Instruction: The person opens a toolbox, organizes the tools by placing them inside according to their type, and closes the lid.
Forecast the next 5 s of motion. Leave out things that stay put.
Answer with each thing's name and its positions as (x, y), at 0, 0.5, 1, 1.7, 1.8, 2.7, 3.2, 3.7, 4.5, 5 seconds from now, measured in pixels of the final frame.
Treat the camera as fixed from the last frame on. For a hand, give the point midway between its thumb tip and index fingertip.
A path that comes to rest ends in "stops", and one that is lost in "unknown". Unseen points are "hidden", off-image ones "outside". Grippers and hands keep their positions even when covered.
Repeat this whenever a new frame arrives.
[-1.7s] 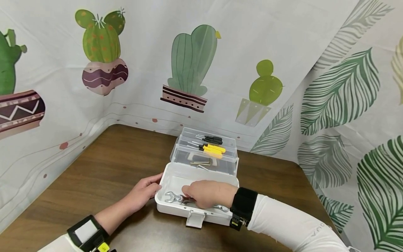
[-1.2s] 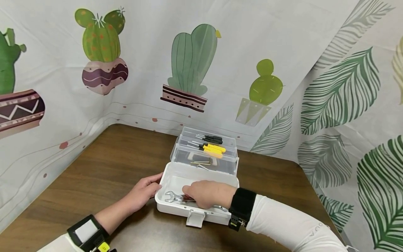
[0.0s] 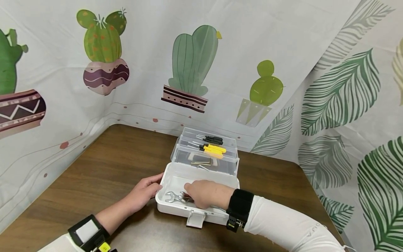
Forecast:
bunch of silver wrenches: (191, 200) (191, 200) (191, 200) (192, 200) (192, 200) (193, 199) (195, 198) (199, 198) stops
right hand: (191, 197) (191, 198) (190, 197) (194, 200) (193, 199) (194, 198) (191, 196) (206, 170) (236, 156) (232, 159)

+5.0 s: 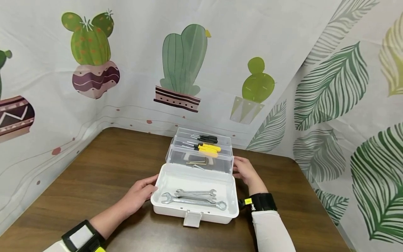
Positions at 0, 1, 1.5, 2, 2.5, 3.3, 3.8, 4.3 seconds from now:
right hand: (227, 157) (225, 159) (228, 155) (230, 152) (235, 149) (239, 145) (240, 157) (235, 176)

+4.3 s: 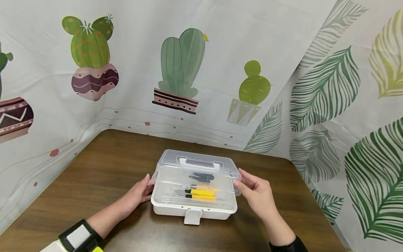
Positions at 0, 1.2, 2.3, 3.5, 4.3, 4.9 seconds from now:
right hand: (233, 176) (228, 195) (228, 196) (223, 205) (193, 227) (194, 234)

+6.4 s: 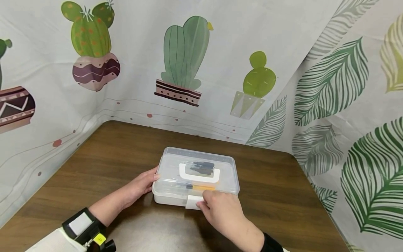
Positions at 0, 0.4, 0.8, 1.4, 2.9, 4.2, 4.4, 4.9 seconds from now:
right hand: (201, 206) (198, 195) (195, 191) (192, 188) (195, 204) (194, 193) (193, 192) (217, 181)

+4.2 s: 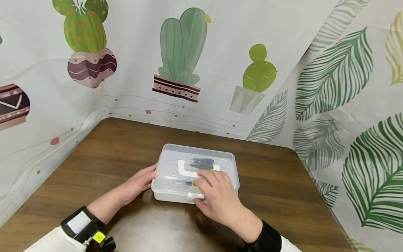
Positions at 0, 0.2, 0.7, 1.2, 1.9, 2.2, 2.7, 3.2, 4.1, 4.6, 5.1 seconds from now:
white toolbox with clear lid: (196, 176) (196, 176) (196, 175) (196, 175) (195, 174) (190, 171) (176, 162) (160, 151) (144, 139) (140, 136) (139, 134)
left hand: (158, 167) (157, 167) (155, 164) (159, 172) (158, 171) (153, 169) (140, 161) (124, 150) (109, 137) (105, 135) (104, 132)
right hand: (193, 191) (192, 190) (217, 178) (232, 179) (226, 179) (221, 176) (205, 165) (188, 153) (170, 139) (165, 136) (166, 135)

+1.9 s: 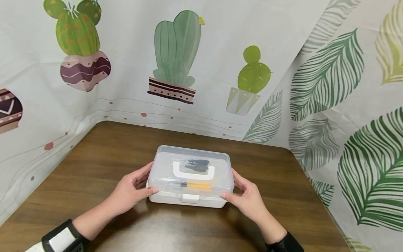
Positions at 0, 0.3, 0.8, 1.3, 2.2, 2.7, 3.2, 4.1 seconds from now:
white toolbox with clear lid: (191, 176) (186, 173) (172, 164) (155, 154) (139, 142) (135, 138) (134, 137) hidden
left hand: (154, 174) (149, 172) (135, 164) (119, 154) (104, 141) (100, 138) (98, 136) unknown
right hand: (223, 181) (218, 177) (202, 167) (184, 155) (165, 141) (161, 139) (161, 137) unknown

